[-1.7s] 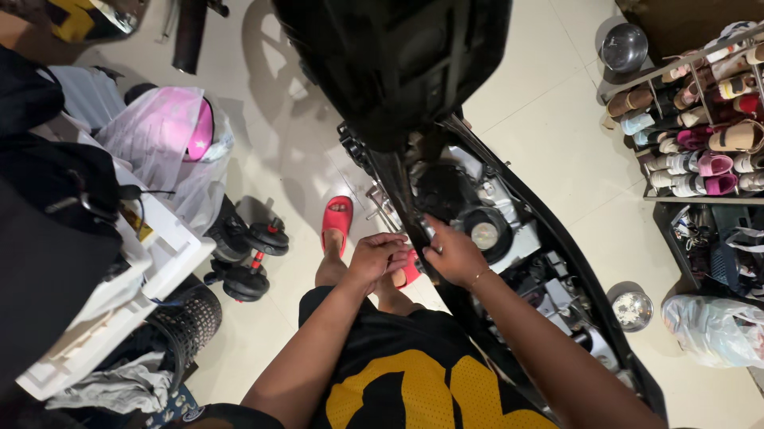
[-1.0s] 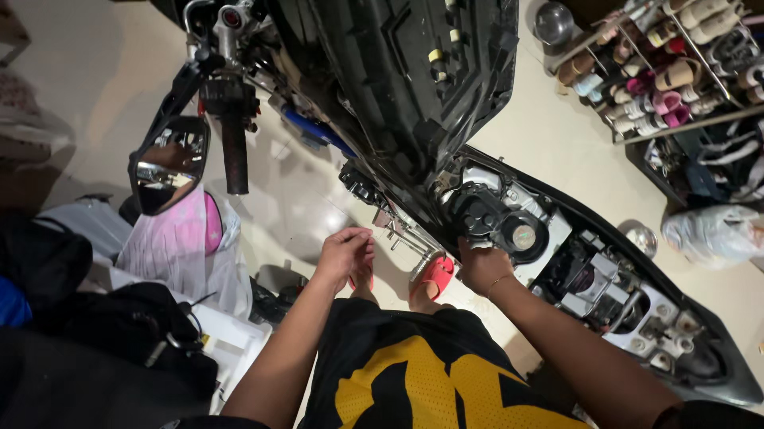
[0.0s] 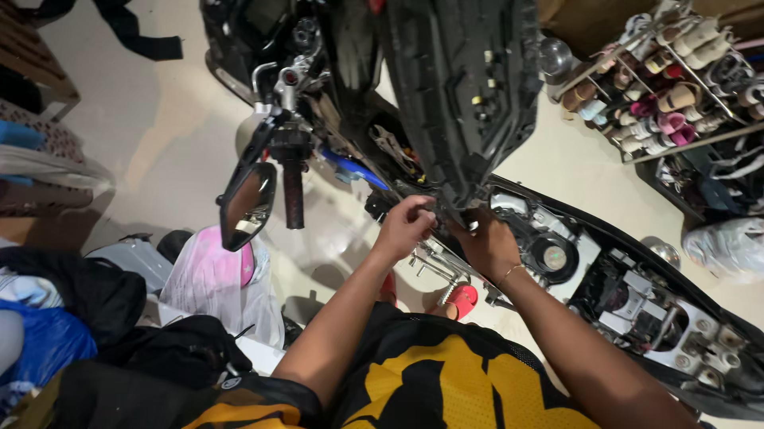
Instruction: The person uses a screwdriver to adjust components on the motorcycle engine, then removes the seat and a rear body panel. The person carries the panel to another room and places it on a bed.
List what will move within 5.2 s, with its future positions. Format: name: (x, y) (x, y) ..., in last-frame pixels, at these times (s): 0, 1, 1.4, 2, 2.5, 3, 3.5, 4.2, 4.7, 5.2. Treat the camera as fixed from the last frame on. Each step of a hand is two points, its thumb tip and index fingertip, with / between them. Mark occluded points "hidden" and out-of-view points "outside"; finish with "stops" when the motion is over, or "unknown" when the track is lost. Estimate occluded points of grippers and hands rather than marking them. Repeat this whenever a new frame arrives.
left hand: (432, 214)/(435, 202) (394, 208)/(393, 202) (423, 273)/(425, 263) (498, 302)/(498, 297) (596, 370)/(588, 360) (611, 359)/(610, 351) (721, 369)/(711, 356) outside outside outside
right hand: (449, 222)/(462, 216) (451, 273)/(461, 252) (454, 269)/(468, 247) (518, 329)/(509, 320) (633, 390)/(617, 373) (651, 377)/(636, 362) outside outside outside outside

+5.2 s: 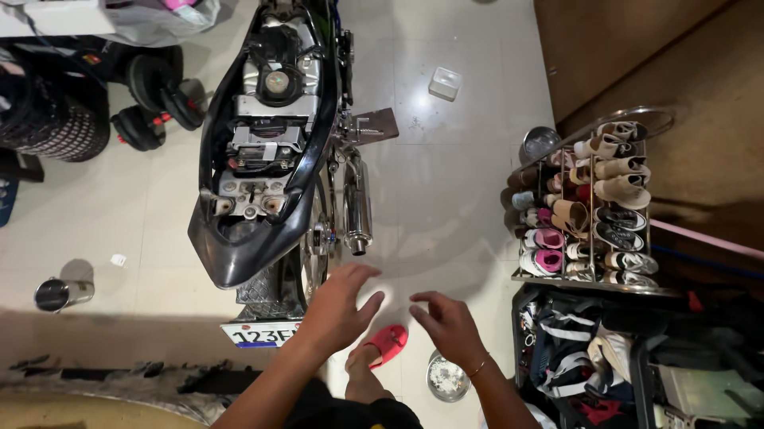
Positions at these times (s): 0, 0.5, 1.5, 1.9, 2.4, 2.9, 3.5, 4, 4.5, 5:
black motorcycle side panel with red stripe: (322, 125) (322, 125) (322, 125) (322, 125) (322, 125) (331, 130) (333, 127) (333, 117) (331, 121) (341, 129)
left hand: (381, 297)/(377, 273) (422, 251)/(418, 233) (330, 122)/(324, 116) (356, 109)/(342, 97) (309, 183)/(326, 186) (311, 181)/(330, 176) (310, 178)/(331, 170) (298, 184)/(331, 170) (300, 177)/(331, 173) (302, 165)/(336, 162)
right hand: (412, 310)/(412, 301) (423, 284)/(422, 276) (411, 142)/(409, 145) (429, 98)/(425, 103) (353, 124)/(323, 107) (329, 148)/(311, 139) (329, 146)/(312, 139) (329, 146)/(311, 139) (333, 142)/(314, 138) (328, 83)/(342, 83)

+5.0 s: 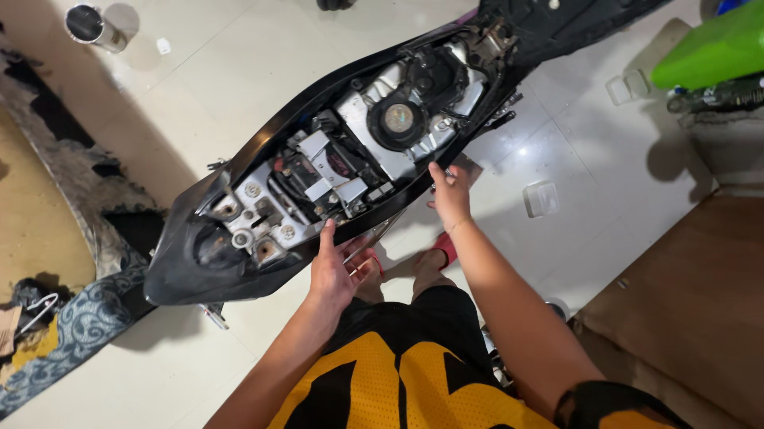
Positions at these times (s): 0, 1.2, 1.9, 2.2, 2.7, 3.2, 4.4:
left hand: (326, 223)/(360, 237) (338, 218)/(365, 233) (341, 219)/(363, 231) (341, 216)/(368, 232) (341, 220)/(365, 235) (340, 220)/(364, 235) (399, 184)/(397, 191)
right hand: (432, 164)/(447, 167) (436, 150)/(420, 157) (438, 149)/(420, 157) (437, 149)/(422, 155) (436, 152)/(424, 158) (437, 152)/(427, 157) (474, 102)/(481, 123)

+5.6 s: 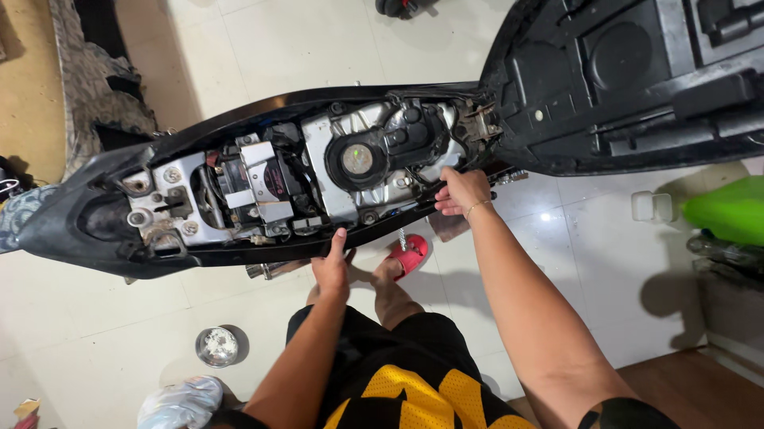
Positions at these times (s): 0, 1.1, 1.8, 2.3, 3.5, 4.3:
black motorcycle side panel with red stripe: (352, 240) (362, 267) (385, 235) (362, 272) (342, 387) (361, 401)
left hand: (341, 234)/(332, 229) (364, 273)/(349, 256) (412, 251)/(390, 233) (320, 280)/(329, 251) outside/(310, 378) (283, 345)/(298, 315)
right hand: (443, 173)/(443, 191) (429, 200)/(433, 215) (424, 298)/(433, 287) (367, 344)/(377, 338) (311, 416)/(334, 413) (323, 425)/(332, 421)

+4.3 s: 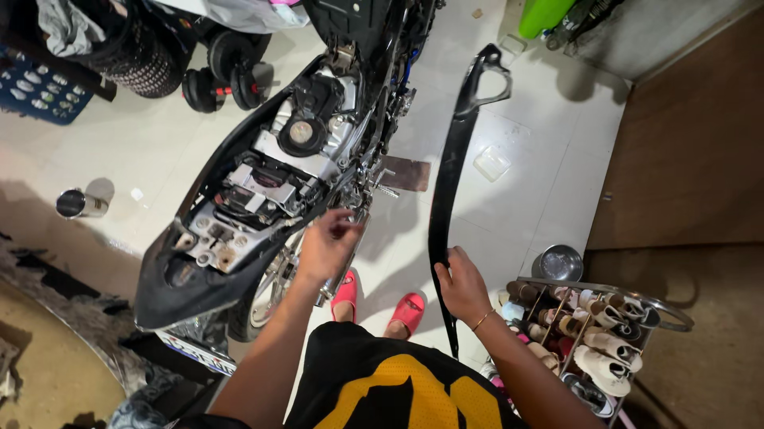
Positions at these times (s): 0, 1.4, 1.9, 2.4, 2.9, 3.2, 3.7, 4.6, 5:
black motorcycle side panel with red stripe: (441, 226) (374, 258) (317, 241) (153, 250) (87, 248) (41, 208) outside outside outside
left hand: (359, 230)/(351, 213) (344, 300)/(338, 289) (258, 280)/(254, 268) (18, 214)/(36, 205) outside outside outside outside outside
right hand: (438, 265)/(442, 261) (415, 272)/(422, 254) (360, 255)/(384, 241) (236, 290)/(282, 263) (178, 283)/(179, 262) (99, 238)/(87, 215) outside outside outside

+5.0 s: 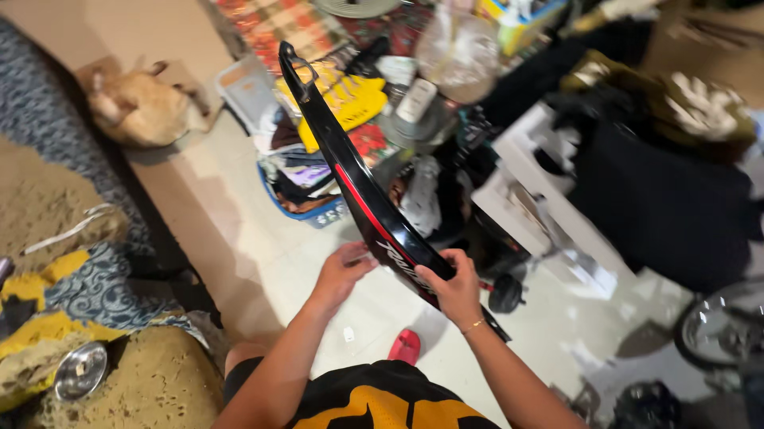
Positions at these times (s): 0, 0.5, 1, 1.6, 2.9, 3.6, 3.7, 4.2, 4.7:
black motorcycle side panel with red stripe: (388, 232) (202, 139) (105, 36) outside outside outside outside outside outside
left hand: (374, 262)/(367, 244) (186, 188)/(191, 195) (96, 101)/(96, 91) outside outside outside outside outside outside
right hand: (418, 268)/(439, 257) (229, 173)/(249, 167) (130, 72)/(149, 68) outside outside outside outside outside outside

